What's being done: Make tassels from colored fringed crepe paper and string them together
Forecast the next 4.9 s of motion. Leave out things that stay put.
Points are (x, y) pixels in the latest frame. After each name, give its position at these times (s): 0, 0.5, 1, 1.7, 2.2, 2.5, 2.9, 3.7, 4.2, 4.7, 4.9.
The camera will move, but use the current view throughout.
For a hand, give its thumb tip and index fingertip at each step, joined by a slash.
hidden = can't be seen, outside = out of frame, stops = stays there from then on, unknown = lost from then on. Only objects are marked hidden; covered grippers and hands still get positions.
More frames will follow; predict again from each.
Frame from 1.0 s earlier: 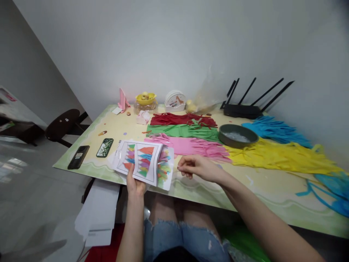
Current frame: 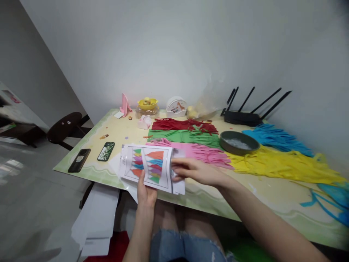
white package printed with colorful tassel garlands: (150, 167) (153, 162) (159, 158) (184, 177) (185, 174) (184, 171) (185, 171) (193, 214) (197, 228) (198, 230) (200, 231)
left hand: (146, 170)/(148, 163) (147, 165)/(149, 159) (151, 164)/(155, 157) (179, 183)/(174, 172) (183, 184)/(177, 175) (183, 181)/(175, 172) (184, 187)/(177, 178) (169, 180)/(166, 174) (170, 187)/(167, 181) (173, 188)/(173, 183) (175, 190)/(178, 188)
right hand: (177, 170)/(168, 165) (188, 162)/(187, 163) (195, 162)/(195, 147) (195, 174)/(195, 158) (193, 178)/(192, 168) (192, 180)/(192, 166) (196, 178)/(195, 168) (212, 184)/(207, 179) (213, 192)/(209, 184) (213, 194)/(204, 188) (215, 196)/(204, 193)

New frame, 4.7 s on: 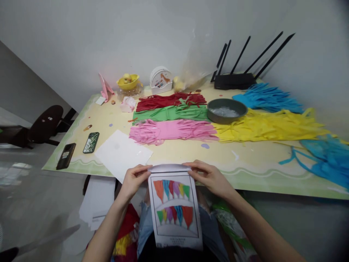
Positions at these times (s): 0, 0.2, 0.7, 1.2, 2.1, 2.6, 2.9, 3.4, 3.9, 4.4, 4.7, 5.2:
white package printed with colorful tassel garlands: (173, 206) (174, 208) (176, 210) (176, 211) (176, 213) stops
left hand: (151, 172)/(152, 167) (152, 175)/(156, 172) (157, 175)/(160, 171) (158, 173)/(161, 173) (159, 177)/(163, 174) (162, 178)/(168, 177) (163, 186)/(168, 177) (162, 189)/(161, 177) (161, 189)/(161, 173) (158, 181)/(163, 177) (158, 179)/(163, 176) (158, 178)/(162, 175)
right hand: (188, 172)/(182, 166) (190, 173)/(181, 171) (187, 175)/(180, 172) (186, 173)/(180, 173) (186, 176)/(181, 177) (189, 179)/(182, 179) (191, 179)/(185, 181) (177, 178)/(170, 179) stops

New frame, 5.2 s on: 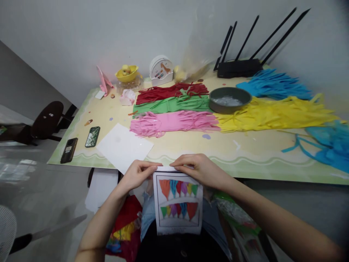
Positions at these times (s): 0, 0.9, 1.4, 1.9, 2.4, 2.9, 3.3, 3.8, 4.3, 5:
white package printed with colorful tassel garlands: (178, 200) (178, 199) (178, 199) (178, 199) (179, 200) (180, 199) (179, 199) (179, 200) (175, 197) (124, 194)
left hand: (158, 167)/(162, 165) (158, 175)/(160, 166) (158, 174)/(157, 170) (158, 175)/(158, 172) (159, 175)/(162, 172) (159, 174)/(161, 170) (159, 175)/(161, 166) (158, 176)/(158, 173) (160, 175)/(164, 168) (119, 189)/(125, 185)
right hand: (176, 167)/(169, 169) (178, 167)/(172, 169) (177, 165)/(171, 168) (177, 166)/(172, 169) (176, 169)/(173, 170) (175, 167)/(173, 168) (176, 169)/(174, 172) (178, 172)/(173, 174) (185, 172)/(178, 169) (142, 175)/(137, 173)

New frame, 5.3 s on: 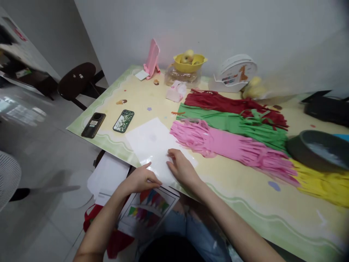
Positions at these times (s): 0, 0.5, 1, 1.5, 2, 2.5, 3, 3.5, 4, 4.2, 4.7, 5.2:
white package printed with colorful tassel garlands: (148, 207) (150, 199) (150, 201) (149, 200) (157, 215) outside outside outside outside outside outside hidden
left hand: (160, 188)/(162, 189) (161, 185)/(163, 186) (160, 186)/(162, 187) (161, 185)/(162, 186) (162, 188)/(163, 186) (222, 212)/(223, 206) (225, 219)/(222, 211) (221, 220)/(236, 221) (248, 230)/(248, 216) (249, 228)/(252, 211) (272, 218)/(270, 192) (218, 180)/(215, 167)
right hand: (171, 162)/(169, 154) (164, 159)/(158, 151) (162, 156)/(155, 149) (160, 157)/(154, 151) (190, 157)/(193, 144) (246, 225)/(249, 202) (248, 225)/(249, 213) (259, 232)/(252, 231) (281, 255)/(267, 223) (288, 253)/(269, 231) outside outside

